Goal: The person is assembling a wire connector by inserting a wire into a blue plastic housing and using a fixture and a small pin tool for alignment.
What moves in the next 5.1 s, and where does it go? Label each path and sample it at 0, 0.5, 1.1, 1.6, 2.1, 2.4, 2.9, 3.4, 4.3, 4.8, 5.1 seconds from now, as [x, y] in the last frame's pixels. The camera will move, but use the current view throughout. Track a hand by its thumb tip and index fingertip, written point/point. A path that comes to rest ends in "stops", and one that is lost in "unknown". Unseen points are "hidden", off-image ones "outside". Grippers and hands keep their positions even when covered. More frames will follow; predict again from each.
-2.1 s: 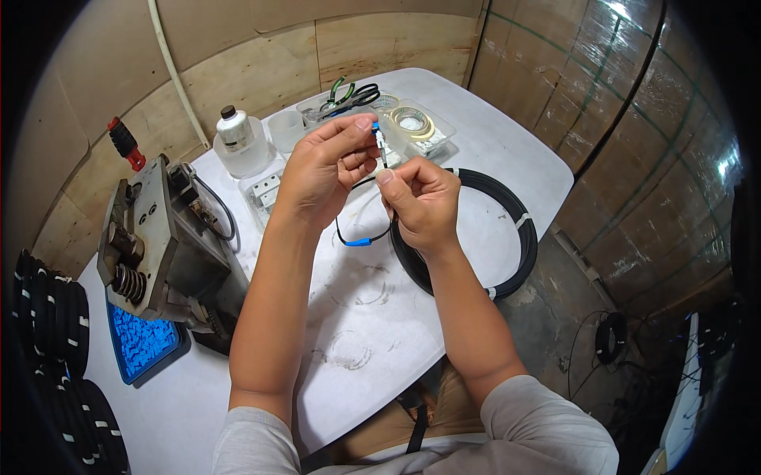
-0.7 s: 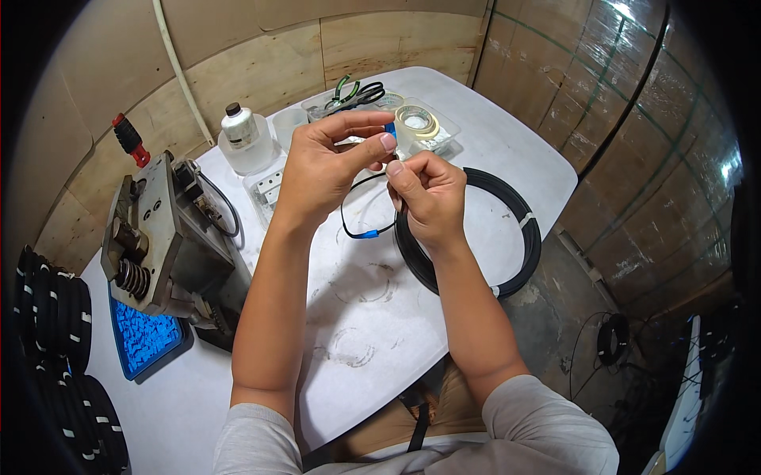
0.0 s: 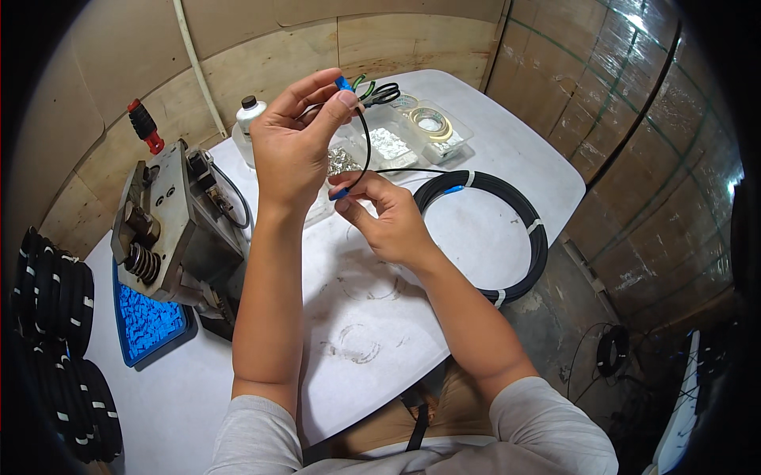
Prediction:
blue connector housing: [344, 85] [356, 89] [390, 122] [392, 134] [392, 133] [391, 130] [393, 132] [395, 136] [387, 122] stops
blue tapered connector boot: [339, 194] [372, 186] [391, 162] [396, 155] [396, 154] [394, 152] [397, 151] [400, 155] [392, 147] [397, 149] [399, 149]
coiled black cable: [369, 148] [383, 149] [338, 215] [349, 226] [347, 226] [344, 224] [347, 225] [349, 229] [346, 216] [360, 231] [360, 229]
left hand: [347, 98]/[336, 72] [361, 102]/[350, 73] [388, 130]/[388, 107] [387, 131]/[389, 120] [390, 134]/[392, 115] [383, 130]/[395, 120] [382, 127]/[399, 130] [387, 131]/[404, 136] [375, 117]/[394, 114] [381, 122]/[401, 127] [383, 124]/[405, 129]
right hand: [338, 210]/[334, 190] [369, 192]/[363, 189] [397, 173]/[385, 172] [403, 164]/[390, 174] [404, 163]/[387, 166] [397, 164]/[378, 171] [398, 163]/[380, 174] [402, 165]/[384, 177] [397, 168]/[383, 172] [400, 167]/[390, 175] [400, 165]/[392, 175]

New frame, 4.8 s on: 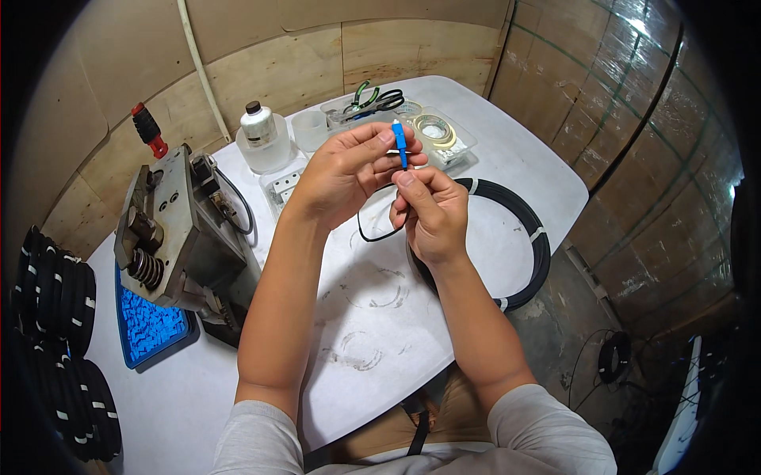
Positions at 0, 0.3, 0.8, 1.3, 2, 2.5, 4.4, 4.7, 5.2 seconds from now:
left hand: [387, 130]/[407, 135] [389, 132]/[411, 137] [393, 139]/[408, 143] [391, 137]/[406, 140] [391, 134]/[402, 135] [396, 140]/[401, 137] stops

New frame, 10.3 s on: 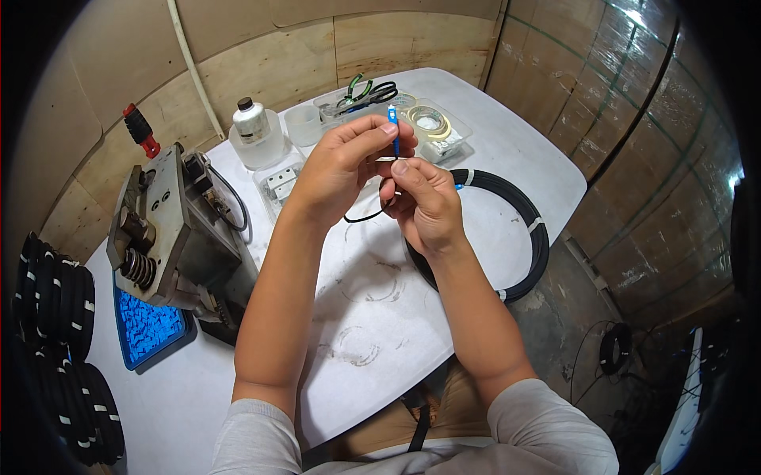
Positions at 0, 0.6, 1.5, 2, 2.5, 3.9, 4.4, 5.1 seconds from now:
left hand: [387, 127]/[407, 129] [389, 123]/[406, 128] [390, 128]/[398, 128] [391, 127]/[399, 127] [401, 132]/[397, 129] stops

